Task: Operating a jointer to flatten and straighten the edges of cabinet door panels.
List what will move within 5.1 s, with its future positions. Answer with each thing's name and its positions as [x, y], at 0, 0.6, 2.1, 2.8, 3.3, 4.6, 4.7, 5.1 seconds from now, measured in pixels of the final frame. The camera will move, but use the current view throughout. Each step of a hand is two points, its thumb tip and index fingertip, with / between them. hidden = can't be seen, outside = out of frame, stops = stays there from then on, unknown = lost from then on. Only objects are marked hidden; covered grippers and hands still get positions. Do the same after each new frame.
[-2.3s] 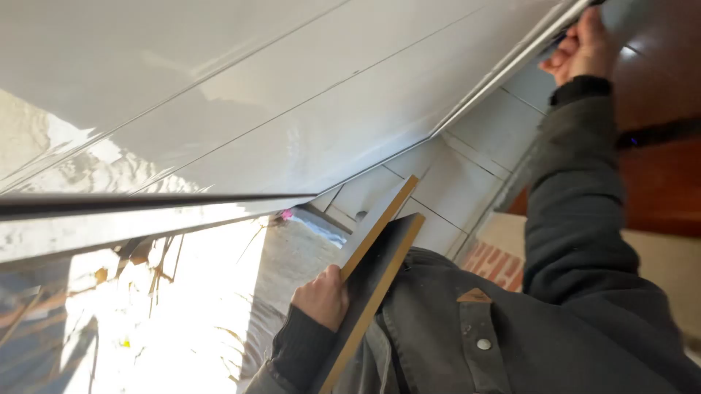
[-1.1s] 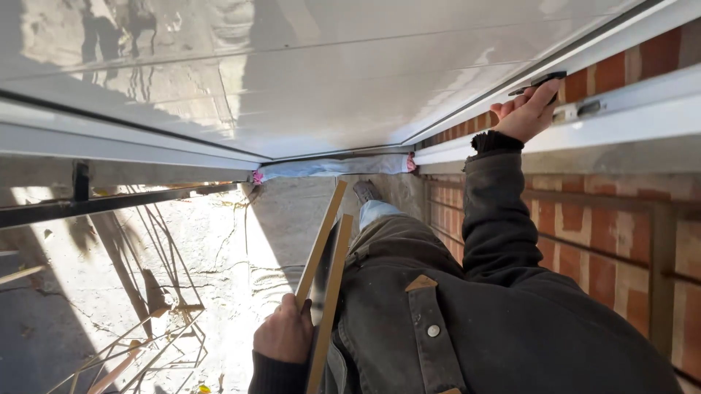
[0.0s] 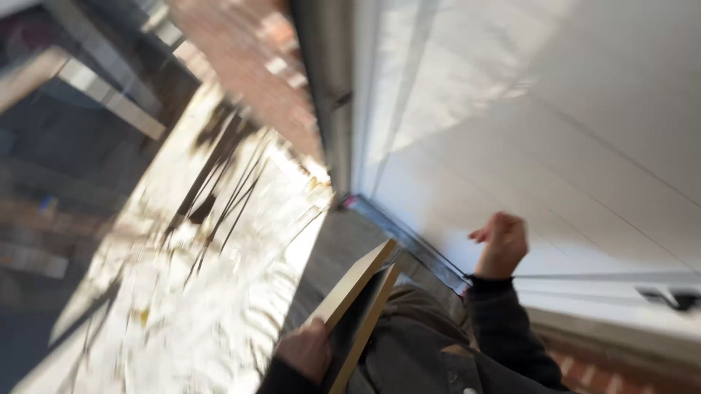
black cabinet door panel with hinges: [353, 285] [242, 378] outside outside outside outside outside outside
black cabinet door panel with hinges: [361, 326] outside outside outside outside hidden hidden hidden
left hand: [324, 335]/[315, 331] outside outside outside outside outside outside outside
right hand: [501, 213]/[494, 221] outside outside outside outside unknown

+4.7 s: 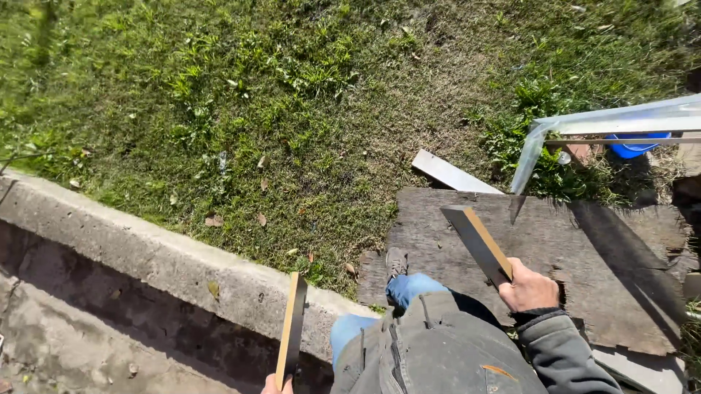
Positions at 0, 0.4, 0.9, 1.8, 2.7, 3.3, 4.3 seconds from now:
black cabinet door panel with hinges: [291, 331] [301, 183] outside outside outside outside outside
black cabinet door panel with hinges: [479, 247] [467, 108] outside outside outside outside outside
left hand: [290, 367]/[280, 370] [295, 203]/[287, 198] [312, 19]/[305, 19] outside outside outside outside
right hand: [494, 268]/[506, 255] [483, 133]/[491, 117] outside outside outside outside outside

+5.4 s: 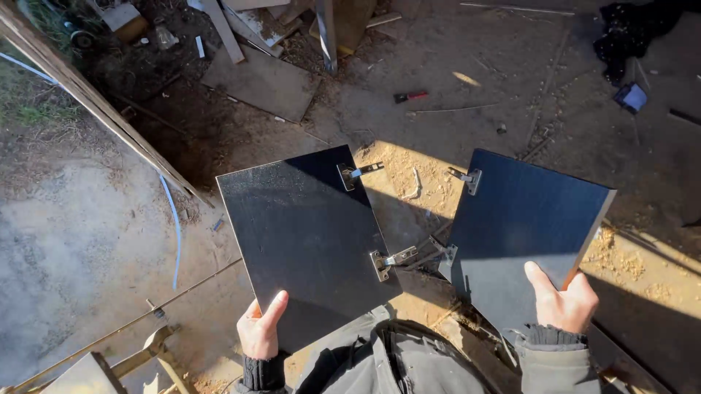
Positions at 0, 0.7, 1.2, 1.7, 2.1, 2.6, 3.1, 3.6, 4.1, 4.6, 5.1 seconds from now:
black cabinet door panel with hinges: [307, 243] [252, 103] [259, 76] [269, 42] [279, 8] [259, 196] [125, 344] outside outside outside outside
black cabinet door panel with hinges: [524, 235] outside outside outside hidden hidden hidden hidden hidden hidden hidden
left hand: [283, 297]/[281, 286] [234, 147]/[239, 149] unknown
right hand: [530, 265]/[542, 262] outside outside outside outside [332, 107]/[323, 115] [174, 287]/[138, 290] outside outside outside outside

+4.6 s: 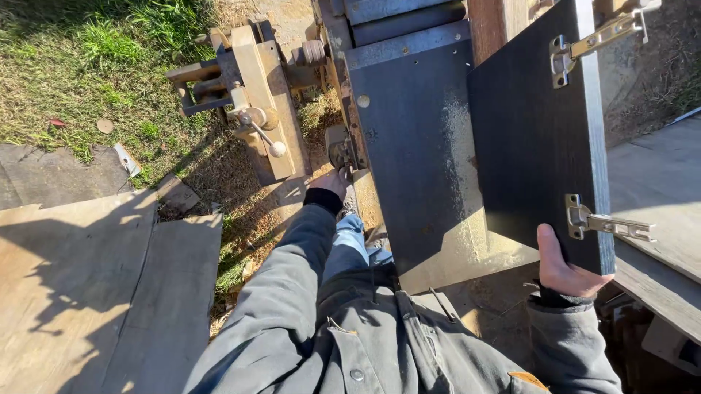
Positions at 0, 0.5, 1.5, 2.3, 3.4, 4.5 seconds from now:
black cabinet door panel with hinges: [539, 137] [527, 114] [536, 98] [539, 91] [574, 131] [537, 114]
left hand: [343, 173]/[336, 180] [522, 235]/[511, 171] [535, 185]/[509, 134] [537, 186]/[511, 129] [515, 233]/[529, 199] [539, 79]/[525, 5]
right hand: [545, 227]/[566, 216] [528, 190]/[554, 178] [524, 182]/[543, 158] [525, 175]/[543, 152] [549, 250]/[564, 218] [511, 190]/[552, 171]

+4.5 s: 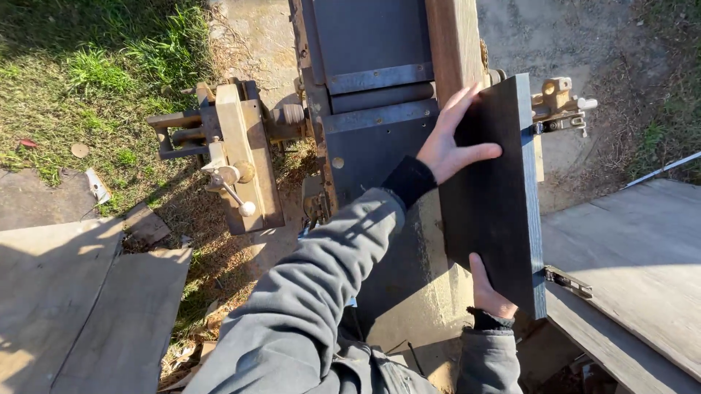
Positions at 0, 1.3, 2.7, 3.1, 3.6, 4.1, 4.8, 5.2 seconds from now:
black cabinet door panel with hinges: [493, 192] [518, 176] [520, 154] [517, 135] [517, 108] [513, 70] [509, 24] [498, 4]
left hand: [493, 162]/[481, 98] [504, 254]/[477, 201] [501, 241]/[477, 184] [499, 227]/[476, 174] [491, 199]/[472, 156] [479, 167]/[462, 135] [481, 129]/[460, 100] [482, 109]/[458, 79]
right hand: [472, 258]/[508, 244] [511, 250]/[506, 237] [510, 229]/[503, 216] [499, 217]/[521, 195] [489, 196]/[508, 167] [484, 167]/[508, 146] [483, 128]/[493, 112] [472, 102]/[487, 79]

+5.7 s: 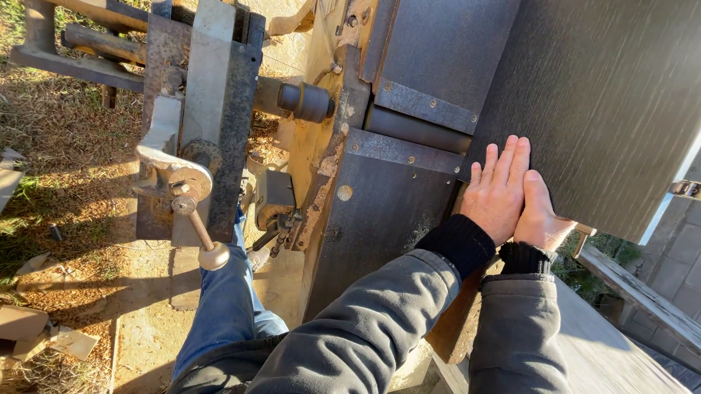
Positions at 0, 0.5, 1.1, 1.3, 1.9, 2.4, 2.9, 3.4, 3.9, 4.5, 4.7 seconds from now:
black cabinet door panel with hinges: [600, 93] [600, 80] [601, 68] [600, 65] [598, 61] [599, 59] [601, 57] [602, 54] [651, 83] outside outside
left hand: [527, 184]/[521, 140] [533, 172]/[527, 127] [540, 163]/[532, 116] [540, 160]/[533, 113] [543, 155]/[535, 109] [545, 154]/[537, 107] [547, 151]/[539, 105] [548, 150]/[541, 101] [604, 197]/[625, 147] outside outside
right hand: [529, 176]/[531, 160] [539, 163]/[529, 146] [539, 153]/[542, 133] [541, 151]/[548, 132] [542, 147]/[549, 126] [544, 145]/[551, 124] [545, 143]/[555, 122] [548, 140]/[553, 118] [629, 192]/[649, 180] outside outside

